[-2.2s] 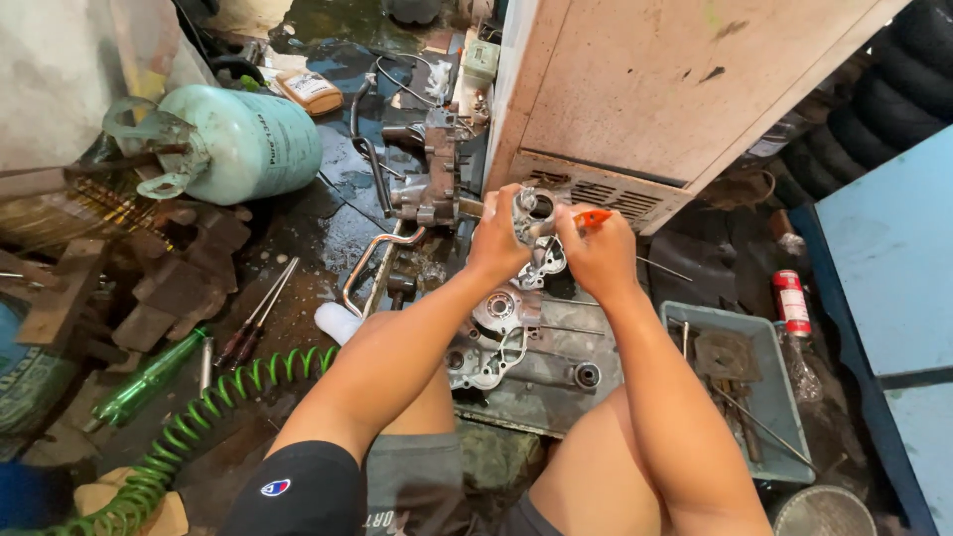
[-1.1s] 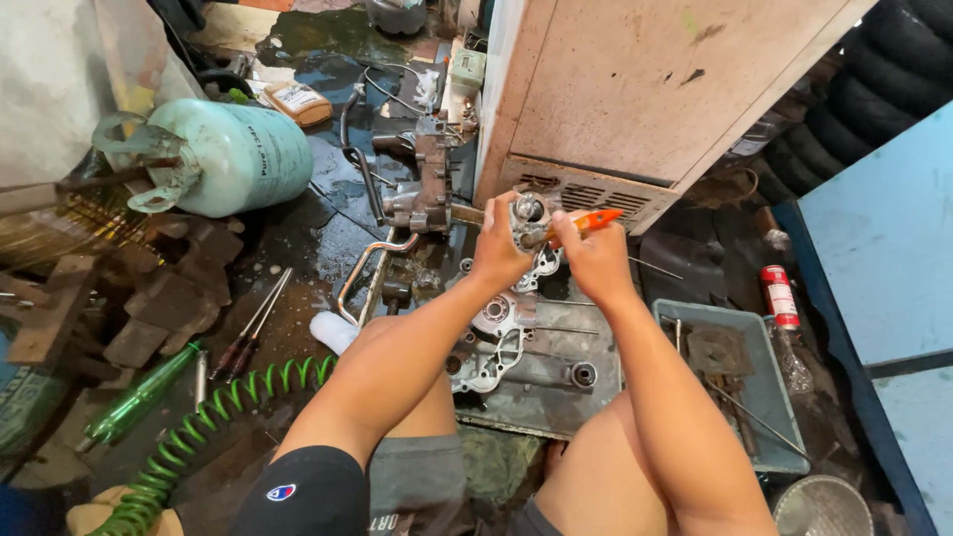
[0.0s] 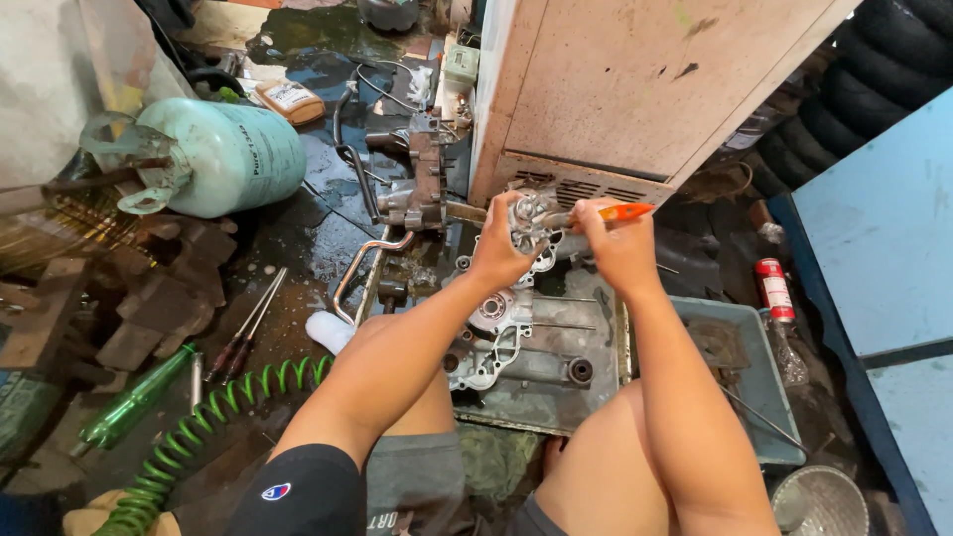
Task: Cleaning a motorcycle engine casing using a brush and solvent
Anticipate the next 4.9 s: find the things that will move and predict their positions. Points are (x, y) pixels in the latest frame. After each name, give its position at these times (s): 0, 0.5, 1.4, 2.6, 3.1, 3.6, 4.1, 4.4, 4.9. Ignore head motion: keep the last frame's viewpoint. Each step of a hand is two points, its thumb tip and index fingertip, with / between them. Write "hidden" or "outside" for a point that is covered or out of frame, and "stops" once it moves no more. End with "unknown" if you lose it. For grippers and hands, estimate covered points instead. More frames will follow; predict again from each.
orange-handled paintbrush: (602, 216) (616, 209) (563, 232) (577, 230) (580, 231) (580, 226) (586, 222) (576, 231) (566, 235)
left hand: (545, 245)/(522, 196) (550, 225)/(521, 198) (473, 194)/(493, 196) (521, 195)/(507, 209) (529, 198)/(508, 207) (530, 199)/(507, 207) (526, 197)/(507, 207) stops
right hand: (577, 207)/(571, 221) (601, 194)/(589, 211) (539, 232)/(530, 230) (549, 232)/(546, 250) (554, 231)/(548, 235) (559, 225)/(556, 227) (562, 217)/(559, 221) (548, 226)/(540, 226) (542, 239)/(541, 255)

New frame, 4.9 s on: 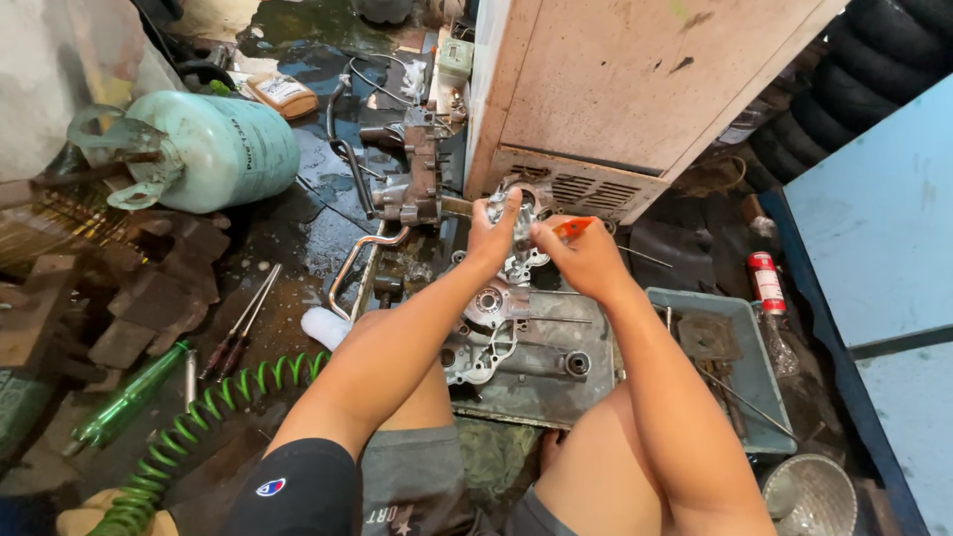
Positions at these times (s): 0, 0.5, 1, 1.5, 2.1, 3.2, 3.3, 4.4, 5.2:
small silver engine casing part: (517, 213) (518, 213) (524, 224) (523, 223) (529, 217) (533, 220) (535, 219) (534, 218) (532, 235)
orange-handled paintbrush: (563, 229) (595, 209) (606, 214) (604, 214) (616, 208) (623, 212) (620, 214) (617, 212) (590, 214)
left hand: (519, 187)/(499, 200) (527, 190)/(507, 200) (514, 198)/(527, 197) (512, 194)/(523, 192) (519, 197)/(528, 190) (558, 256)/(539, 199) (566, 256)/(545, 197) (528, 238)/(543, 206) (547, 219)/(536, 208)
right hand: (538, 233)/(538, 250) (581, 199)/(571, 212) (583, 203)/(574, 222) (584, 201)/(575, 216) (595, 196)/(583, 215) (601, 195)/(585, 220) (606, 198)/(592, 223) (603, 199)/(589, 215) (575, 204)/(562, 210)

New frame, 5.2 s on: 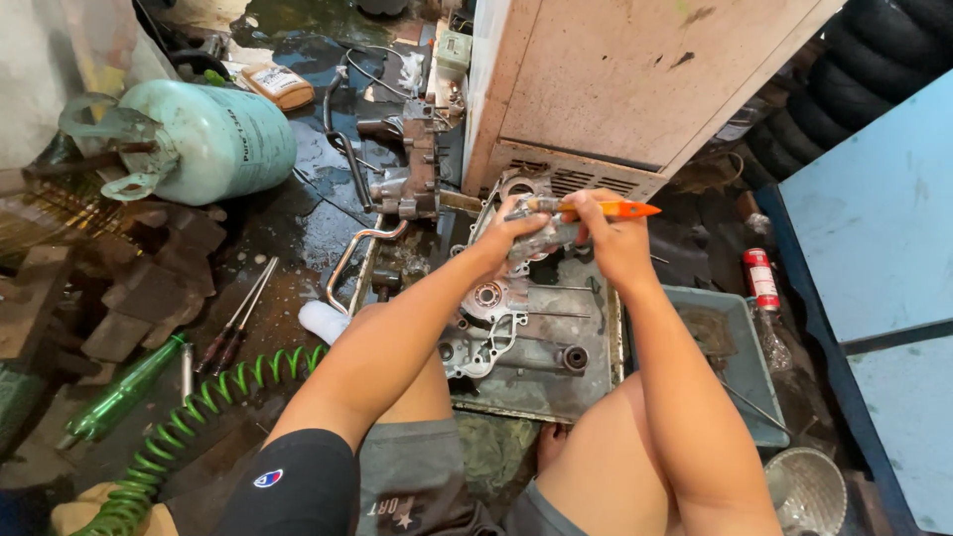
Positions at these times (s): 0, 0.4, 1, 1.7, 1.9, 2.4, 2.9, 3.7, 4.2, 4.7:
small silver engine casing part: (533, 229) (530, 212) (503, 196) (437, 187) (397, 178) (217, 198) (173, 270) (182, 229) (313, 199) (343, 211)
orange-handled paintbrush: (593, 208) (591, 223) (559, 214) (509, 198) (497, 189) (291, 254) (151, 338) (200, 285) (319, 249) (340, 257)
metal air blow gun: hidden hidden hidden hidden hidden (294, 388) (309, 455) (309, 363) (362, 288) (396, 281)
left hand: (548, 214)/(537, 203) (526, 184)/(511, 184) (492, 175)/(473, 169) (428, 158)/(412, 176) (380, 151)/(361, 178) (176, 188)/(210, 183) (175, 247)/(164, 250) (141, 200)/(164, 209) (303, 169)/(287, 188) (340, 181)/(321, 194)
right hand: (577, 198)/(564, 204) (562, 217)/(558, 219) (536, 204)/(537, 222) (480, 183)/(477, 198) (475, 177)/(474, 187) (286, 242)/(271, 247) (334, 449)/(325, 436) (302, 365)/(301, 355) (349, 290)/(348, 296) (382, 278)/(379, 295)

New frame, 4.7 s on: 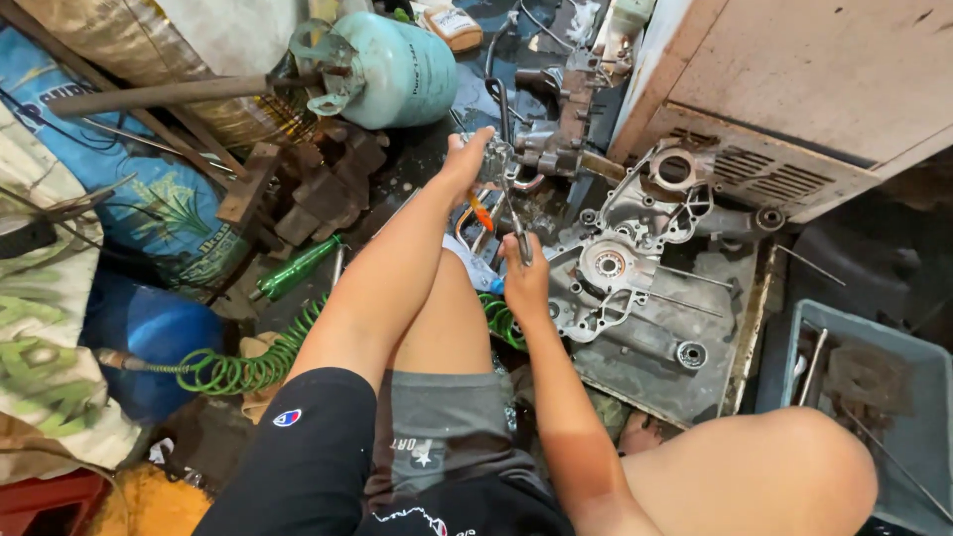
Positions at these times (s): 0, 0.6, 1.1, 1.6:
orange-handled paintbrush: (476, 204) (462, 188) (461, 176) (461, 172)
left hand: (492, 126)/(472, 137) (515, 178)/(488, 144) (509, 183)/(492, 142) (496, 189)/(495, 147)
right hand: (509, 235)/(502, 251) (532, 231)/(517, 248) stops

